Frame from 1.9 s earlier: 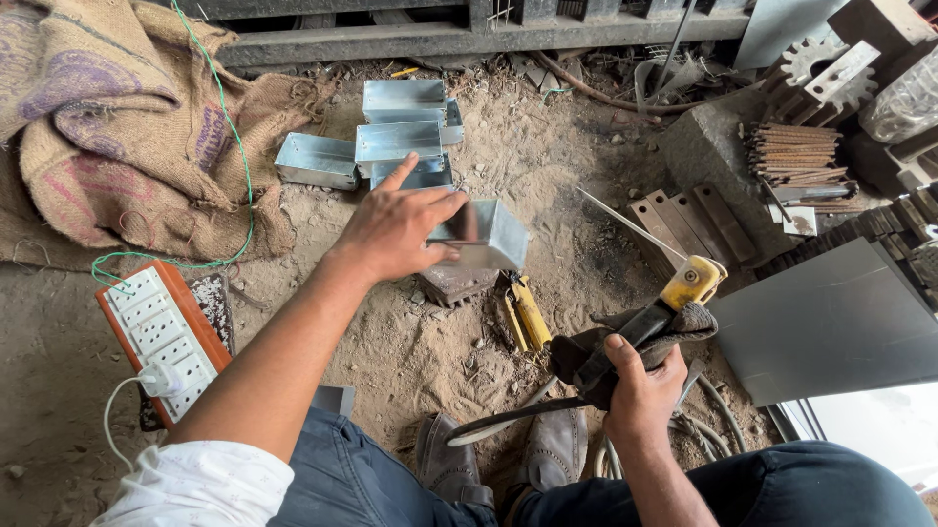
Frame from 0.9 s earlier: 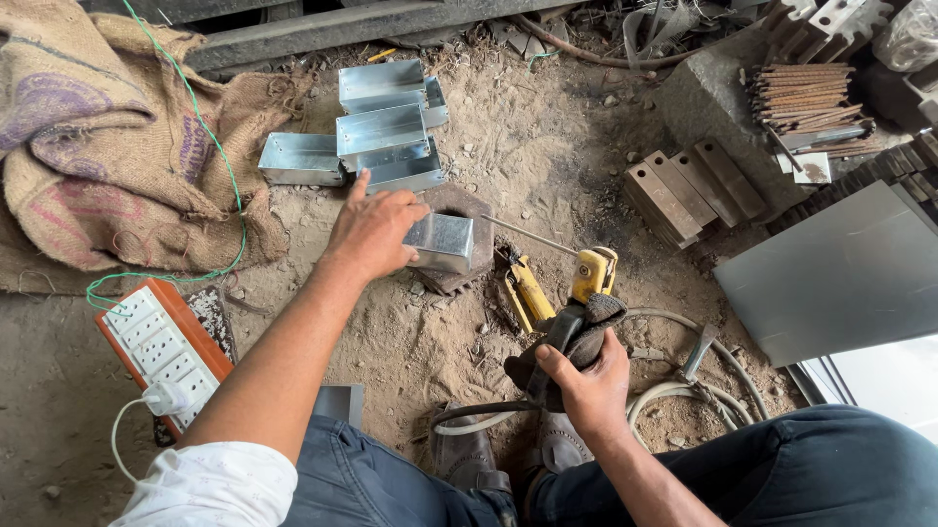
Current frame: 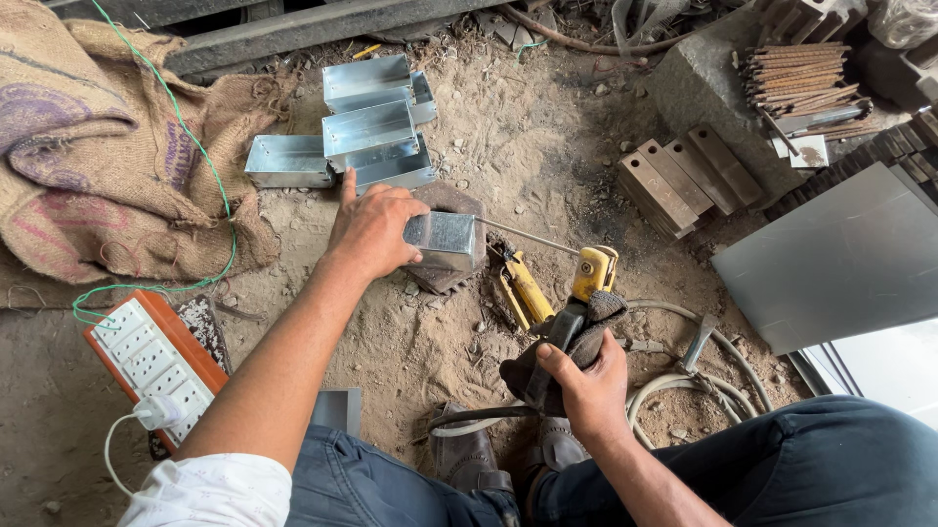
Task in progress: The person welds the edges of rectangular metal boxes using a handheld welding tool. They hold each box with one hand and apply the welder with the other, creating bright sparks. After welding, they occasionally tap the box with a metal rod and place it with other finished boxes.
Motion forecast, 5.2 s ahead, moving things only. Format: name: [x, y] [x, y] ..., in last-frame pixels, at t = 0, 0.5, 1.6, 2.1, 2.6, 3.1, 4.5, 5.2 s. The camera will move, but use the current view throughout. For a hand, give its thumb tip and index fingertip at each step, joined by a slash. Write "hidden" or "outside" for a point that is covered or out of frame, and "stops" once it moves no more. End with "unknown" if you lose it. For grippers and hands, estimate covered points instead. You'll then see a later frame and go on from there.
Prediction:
yellow welding electrode holder with rag wrap: [576, 313] [576, 314] [580, 312] [581, 312] [581, 311] [582, 312] [603, 310] [584, 312]
right hand: [544, 349]/[559, 336] [549, 347]/[563, 336] [552, 346]/[563, 333] [553, 348]/[565, 333] [551, 347]/[562, 331] [551, 348]/[562, 332] [567, 340]/[583, 327] [553, 346]/[566, 332]

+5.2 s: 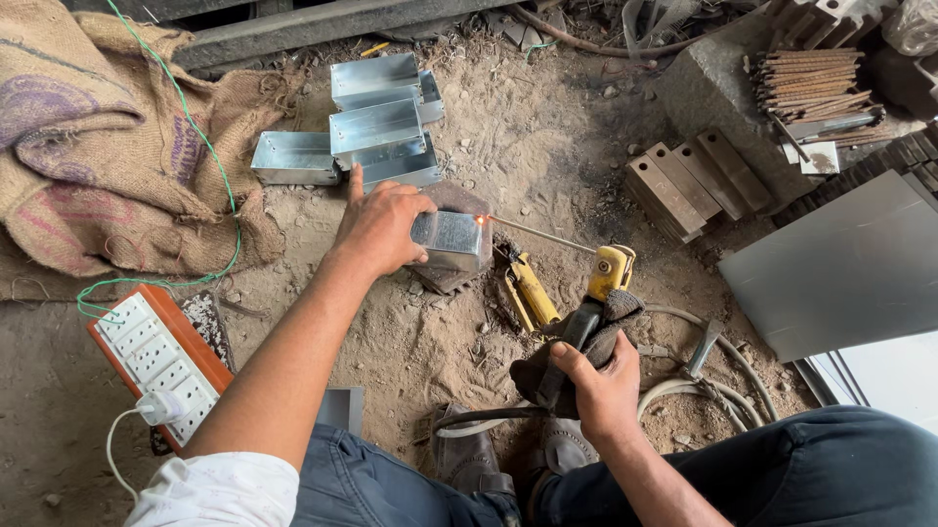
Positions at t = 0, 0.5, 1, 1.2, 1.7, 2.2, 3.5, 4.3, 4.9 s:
rectangular galvanized metal box: [438, 237] [445, 228] [474, 206] [470, 208] [461, 222] [442, 232] stops
yellow welding electrode holder with rag wrap: [591, 313] [649, 302] [697, 301] [691, 301] [687, 302] [608, 316] [596, 321] stops
left hand: [422, 267]/[431, 212] [420, 239]/[428, 204] [444, 230]/[435, 179] [441, 234]/[434, 180] [433, 244]/[436, 196] [416, 248]/[430, 211] [423, 241]/[426, 201] [425, 246]/[425, 190] [422, 252]/[425, 187]
right hand: [559, 347]/[571, 333] [614, 327]/[625, 317] [659, 316]/[664, 317] [654, 317]/[658, 317] [648, 324]/[655, 317] [573, 356]/[595, 331] [562, 363]/[591, 336] [560, 366]/[587, 330] [561, 366]/[585, 344]

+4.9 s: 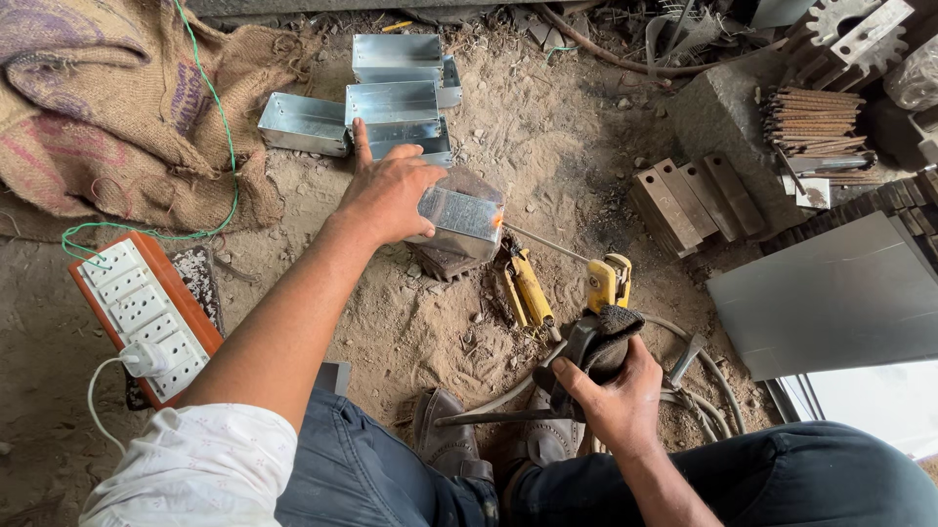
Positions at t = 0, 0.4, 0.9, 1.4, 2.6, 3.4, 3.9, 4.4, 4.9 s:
yellow welding electrode holder with rag wrap: [595, 325] [599, 328] [616, 323] [608, 325] [601, 334] [624, 329] [614, 327] [604, 330] [608, 331]
right hand: [562, 365]/[586, 347] [562, 366]/[585, 336] [577, 357]/[601, 335] [572, 365]/[597, 343] [569, 378]/[593, 359] [583, 373]/[608, 347] [579, 373]/[606, 350] [571, 377]/[596, 352] [575, 377]/[601, 345]

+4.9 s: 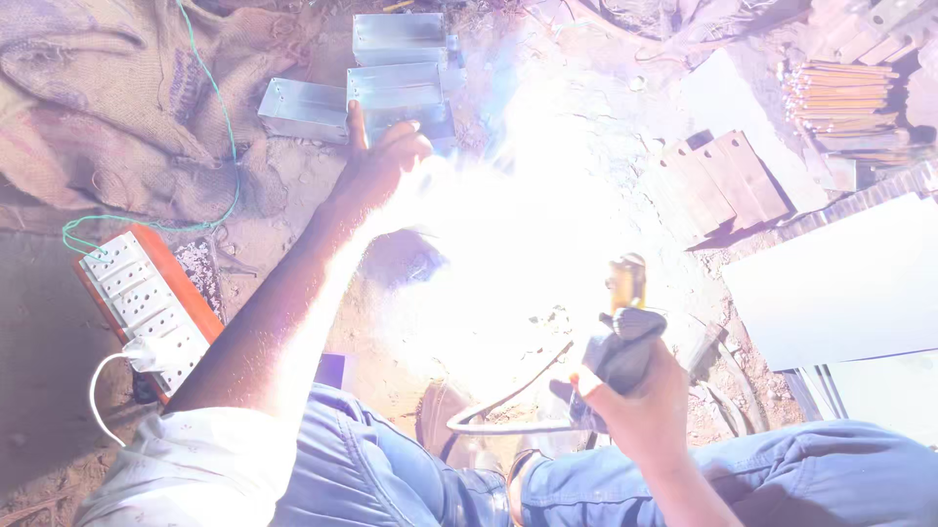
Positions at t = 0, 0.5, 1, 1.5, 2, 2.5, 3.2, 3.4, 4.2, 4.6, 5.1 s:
rectangular galvanized metal box: [451, 206] [456, 208] [458, 210] [459, 197] [461, 212] [440, 233] [462, 204] [461, 210] [458, 209] [471, 208] [463, 217]
yellow welding electrode holder with rag wrap: [616, 325] [634, 319] [645, 304] [648, 303] [648, 306] [650, 302] [647, 297] [647, 295] [637, 299] [649, 305] [617, 329]
left hand: [433, 216]/[438, 167] [433, 230]/[446, 171] [432, 235]/[453, 174] [426, 208]/[440, 204] [443, 212]/[454, 169] [431, 193]/[438, 206] [433, 188]/[441, 181] [441, 228]/[443, 194] [453, 231]/[447, 176] [466, 237]/[462, 175] [470, 204]/[460, 175]
right hand: [581, 372]/[609, 339] [591, 361]/[621, 336] [621, 327]/[618, 325] [618, 329]/[621, 323] [614, 331]/[619, 321] [616, 330]/[621, 319] [612, 327]/[619, 318] [609, 326]/[617, 319] [617, 307]/[614, 308] [635, 298]/[631, 302] [675, 351]/[708, 367]

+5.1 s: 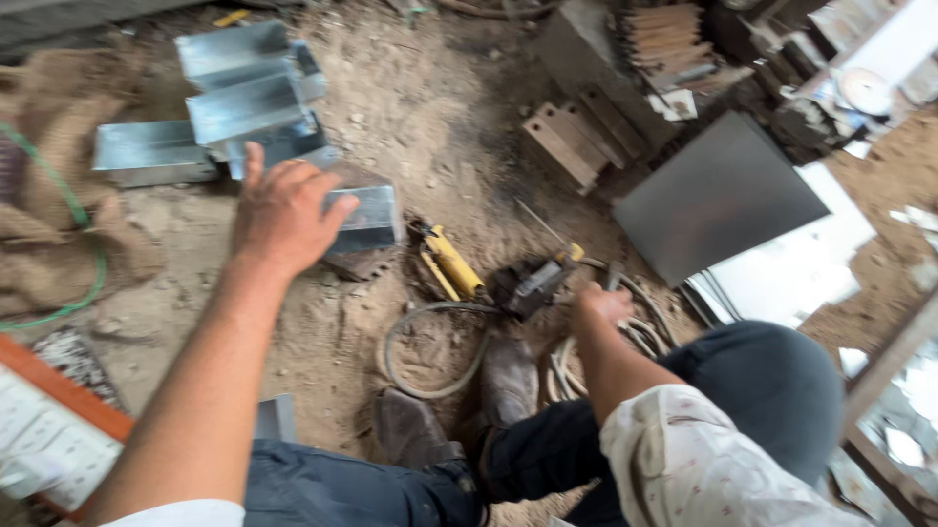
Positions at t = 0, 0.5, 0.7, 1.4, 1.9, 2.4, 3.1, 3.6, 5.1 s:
rectangular galvanized metal box: [352, 220] [320, 230] [317, 225] [314, 228] [319, 225] [311, 233] [315, 235] [325, 233] [319, 220]
flat steel chisel rod: [611, 281] [591, 293] [588, 288] [611, 293] [345, 320] [332, 310] [349, 281] [363, 265] [450, 252]
left hand: [354, 204]/[336, 178] [362, 182]/[359, 185] [361, 186]/[358, 185] [362, 175]/[356, 180] [352, 181]/[364, 183] [353, 175]/[354, 185] [359, 176]/[364, 181] [362, 175]/[367, 178] [360, 168]/[376, 157]
right hand: [593, 288]/[623, 293] [591, 296]/[609, 305] [579, 299]/[603, 303] [595, 282]/[594, 294] [388, 320]/[380, 330] [352, 317]/[356, 332] [369, 293]/[369, 305] [385, 282]/[380, 294] [465, 267]/[464, 278]

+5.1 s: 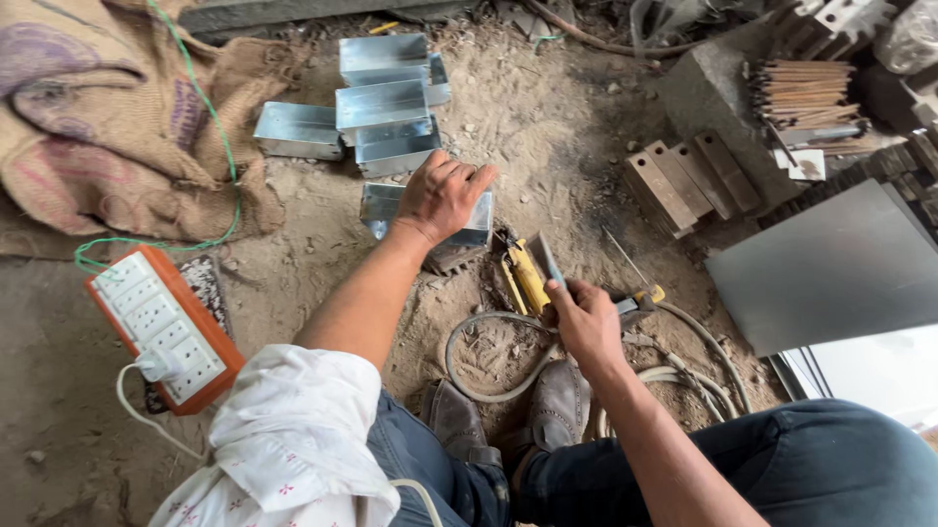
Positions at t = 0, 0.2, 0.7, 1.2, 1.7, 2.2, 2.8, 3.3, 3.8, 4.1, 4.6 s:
yellow welding electrode holder with rag wrap: [627, 306] [627, 306] [627, 306] [627, 306] [627, 306] [599, 321] [586, 342] [546, 435] [485, 453] [605, 389] hidden
flat steel chisel rod: [550, 266] [555, 229] [539, 221] [482, 382] [479, 389] stops
left hand: [471, 173]/[488, 165] [459, 168]/[486, 145] [462, 170]/[482, 151] [461, 196]/[463, 184] [458, 213]/[452, 213] [457, 203]/[448, 203] [471, 205]/[460, 203] [585, 294]/[574, 244] [562, 291]/[561, 268] [564, 297]/[575, 269] [594, 339]/[591, 280]
right hand: [552, 284]/[547, 295] [549, 259]/[547, 246] [539, 248]/[539, 258] [495, 381]/[506, 383] [627, 292]/[647, 306] [598, 306]/[636, 332] [603, 312]/[606, 324] [614, 277]/[609, 283] [593, 286]/[601, 277] [592, 284]/[642, 240] [629, 299]/[607, 278]

